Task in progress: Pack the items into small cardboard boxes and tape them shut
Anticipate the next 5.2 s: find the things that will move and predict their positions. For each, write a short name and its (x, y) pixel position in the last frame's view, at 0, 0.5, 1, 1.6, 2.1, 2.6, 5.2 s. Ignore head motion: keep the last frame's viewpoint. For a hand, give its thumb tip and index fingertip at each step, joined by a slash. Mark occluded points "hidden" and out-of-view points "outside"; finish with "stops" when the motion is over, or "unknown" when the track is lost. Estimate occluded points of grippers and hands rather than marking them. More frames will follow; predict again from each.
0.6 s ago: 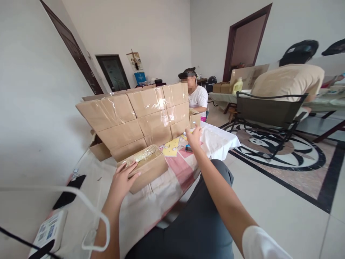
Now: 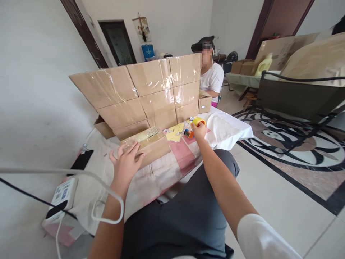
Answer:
orange tape dispenser with yellow tape roll: (195, 127) (179, 138) (182, 134) (195, 128) (191, 132) (185, 136) (189, 132)
strip of clear tape: hidden hidden hidden (186, 159) (181, 156) (179, 156) (159, 161)
left hand: (142, 153)/(141, 145) (173, 146)/(179, 148) (181, 153)/(177, 163) (183, 159)/(177, 170) (181, 155)/(173, 167) (179, 155)/(172, 167) (160, 153)/(157, 163)
right hand: (193, 123)/(196, 126) (185, 133)/(177, 132) (191, 130)/(185, 134) (194, 128)/(195, 129) (196, 129)/(192, 128) (192, 128)/(190, 130) (188, 126)/(191, 127)

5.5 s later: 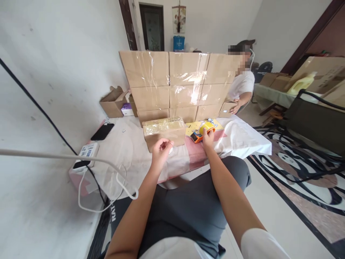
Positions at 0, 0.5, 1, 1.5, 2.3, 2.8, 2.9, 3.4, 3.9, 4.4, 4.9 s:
strip of clear tape: (171, 147) (173, 141) (150, 130) (144, 129) (142, 127) (143, 125) (144, 125) (143, 124) (143, 124) (141, 122) (139, 124)
left hand: (173, 142)/(170, 146) (166, 141)/(164, 143) (136, 139)/(131, 133) (147, 145)/(147, 133) (148, 142)/(146, 134) (148, 143)/(146, 134) (148, 143)/(145, 133) (148, 143)/(146, 134) (146, 143)/(144, 134) (138, 128)/(141, 133) (140, 131)/(142, 136)
right hand: (204, 129)/(206, 133) (186, 131)/(185, 129) (159, 116)/(160, 119) (143, 122)/(147, 123) (141, 117)/(146, 119) (142, 112)/(148, 114) (143, 111)/(148, 113) (146, 107)/(152, 109) (144, 114)/(150, 108) (140, 112)/(145, 112) (137, 119)/(143, 118)

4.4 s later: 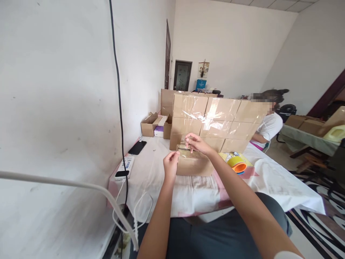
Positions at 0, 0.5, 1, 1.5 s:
left hand: (179, 152)/(179, 157) (179, 155)/(179, 160) (180, 157)/(180, 163) (180, 157)/(179, 164)
right hand: (186, 139)/(186, 140) (180, 144)/(182, 144) (181, 147)/(181, 148) (178, 147)/(182, 146)

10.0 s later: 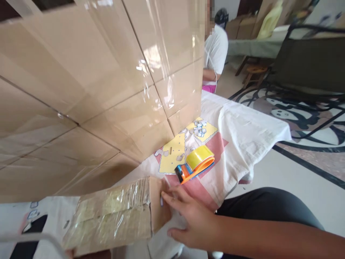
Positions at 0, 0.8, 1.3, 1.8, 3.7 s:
small cardboard box with old tape on its flaps: (116, 216) (129, 165) (242, 103) (215, 94) (214, 95)
right hand: (169, 238)/(160, 194) (199, 209)/(217, 135) (238, 121)/(272, 104) (213, 113)/(225, 97) (43, 199)/(49, 187)

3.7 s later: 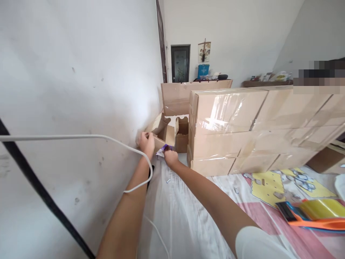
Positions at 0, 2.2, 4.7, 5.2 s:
open small cardboard box: (159, 132) (241, 206) (256, 200) (266, 207)
purple and white tissue pack: (165, 150) outside (246, 200) (246, 200)
left hand: (151, 133)/(150, 133) (201, 175)/(202, 175) unknown
right hand: (161, 157)/(164, 152) outside/(333, 175) (307, 216)/(290, 199) (306, 215)/(281, 202)

